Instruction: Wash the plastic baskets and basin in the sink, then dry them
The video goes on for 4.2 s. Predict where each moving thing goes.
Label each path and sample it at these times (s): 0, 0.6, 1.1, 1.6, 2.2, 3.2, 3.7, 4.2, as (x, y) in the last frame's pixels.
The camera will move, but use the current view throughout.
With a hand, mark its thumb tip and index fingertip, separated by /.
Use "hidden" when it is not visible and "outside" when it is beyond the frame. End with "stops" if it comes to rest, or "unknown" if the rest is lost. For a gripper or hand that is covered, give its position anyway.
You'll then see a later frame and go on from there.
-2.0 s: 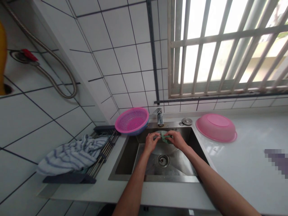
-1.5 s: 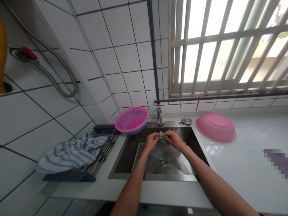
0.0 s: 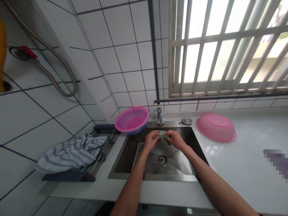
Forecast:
left hand: (159, 137)/(160, 137) (157, 135)/(156, 135) (158, 137)/(157, 136) (159, 136)/(158, 136) (155, 134)/(154, 134) (159, 137)/(159, 137) stops

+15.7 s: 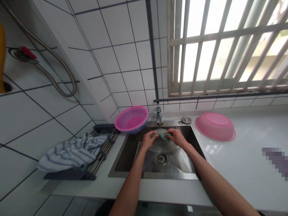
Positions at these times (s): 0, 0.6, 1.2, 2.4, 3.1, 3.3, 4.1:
clear plastic basin: (162, 141) (163, 143) (163, 143) (160, 147) (157, 149) (158, 148) (159, 148)
green scouring cloth: (163, 136) (167, 133) (164, 136) (159, 142) (161, 134) (162, 134) (160, 139)
right hand: (166, 136)/(165, 135) (171, 132)/(169, 131) (166, 137)/(164, 136) (158, 145)/(158, 143) (161, 140)/(159, 139) (162, 138)/(159, 138) (161, 142)/(158, 140)

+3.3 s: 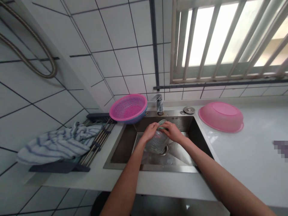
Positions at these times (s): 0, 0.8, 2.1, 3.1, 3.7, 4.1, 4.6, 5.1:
clear plastic basin: (156, 139) (158, 139) (159, 138) (163, 136) (161, 140) (163, 141) (160, 140) (160, 140)
green scouring cloth: (161, 125) (160, 129) (161, 127) (171, 123) (163, 127) (166, 126) (161, 130) (161, 130)
right hand: (162, 129)/(158, 128) (160, 132)/(157, 131) (160, 131)/(157, 129) (169, 122)/(167, 121) (161, 129)/(159, 128) (164, 127)/(161, 125) (160, 132)/(156, 132) (160, 131)/(157, 131)

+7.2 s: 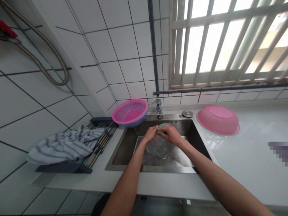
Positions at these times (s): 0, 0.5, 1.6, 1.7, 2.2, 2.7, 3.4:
clear plastic basin: (160, 142) (160, 139) (159, 148) (161, 145) (162, 146) (161, 143) (161, 142)
green scouring cloth: (162, 132) (168, 127) (161, 133) (164, 128) (163, 129) stops
right hand: (160, 134)/(157, 133) (165, 129)/(162, 128) (160, 134)/(157, 133) (163, 130)/(160, 129) (161, 131)/(158, 130) stops

